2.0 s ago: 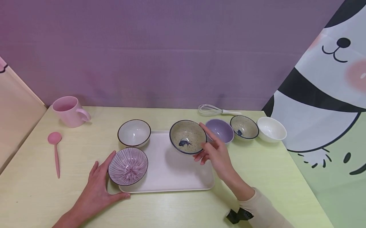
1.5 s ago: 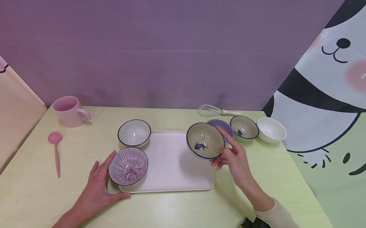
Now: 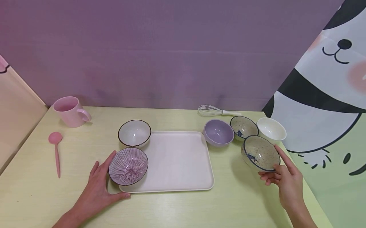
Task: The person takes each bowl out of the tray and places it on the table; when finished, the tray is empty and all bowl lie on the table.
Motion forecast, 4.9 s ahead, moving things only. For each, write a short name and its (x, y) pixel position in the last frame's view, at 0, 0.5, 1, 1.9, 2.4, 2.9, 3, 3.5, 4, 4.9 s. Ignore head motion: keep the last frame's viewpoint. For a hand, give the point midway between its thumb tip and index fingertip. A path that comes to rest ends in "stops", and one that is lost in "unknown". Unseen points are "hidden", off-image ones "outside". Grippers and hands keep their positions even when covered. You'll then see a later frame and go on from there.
beige bowl with blue fish pattern: (261, 154) (274, 157) (284, 159) stops
right hand: (279, 152) (290, 156) (300, 160) (304, 160) (312, 160) (290, 155) (281, 153) (222, 155) (185, 159) (152, 154)

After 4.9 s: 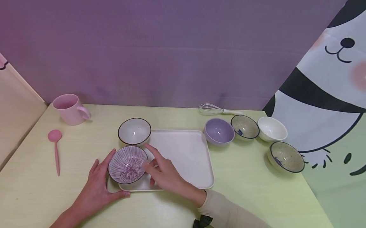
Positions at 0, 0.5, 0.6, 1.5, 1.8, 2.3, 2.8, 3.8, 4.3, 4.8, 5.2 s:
purple striped bowl: (128, 165) (129, 165) (129, 166) (147, 162) (163, 162) (186, 165) (205, 170) (249, 165) (255, 162) (255, 158) (255, 156)
right hand: (152, 153) (149, 155) (149, 155) (169, 151) (184, 153) (206, 156) (224, 161) (267, 162) (272, 161) (273, 159) (274, 158)

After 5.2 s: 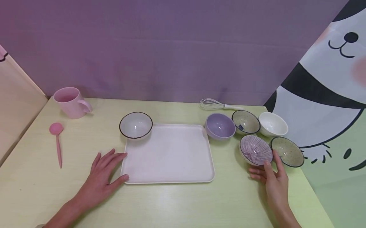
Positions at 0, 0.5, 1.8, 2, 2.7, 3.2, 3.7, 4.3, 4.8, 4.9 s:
right hand: (274, 154) (275, 154) (221, 143) (208, 143) (182, 138) (170, 130) (165, 125) (157, 122) stops

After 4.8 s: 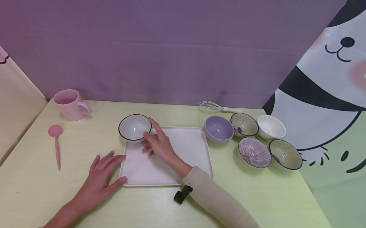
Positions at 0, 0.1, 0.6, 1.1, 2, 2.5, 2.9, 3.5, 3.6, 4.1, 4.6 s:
white bowl with brown rim: (135, 129) (135, 128) (135, 129) (139, 129) (167, 139) (184, 149) (199, 155) (222, 162) (226, 161) (230, 163) (227, 160)
right hand: (154, 125) (154, 125) (155, 125) (160, 125) (188, 135) (203, 145) (217, 150) (239, 158) (242, 158) (248, 160) (245, 158)

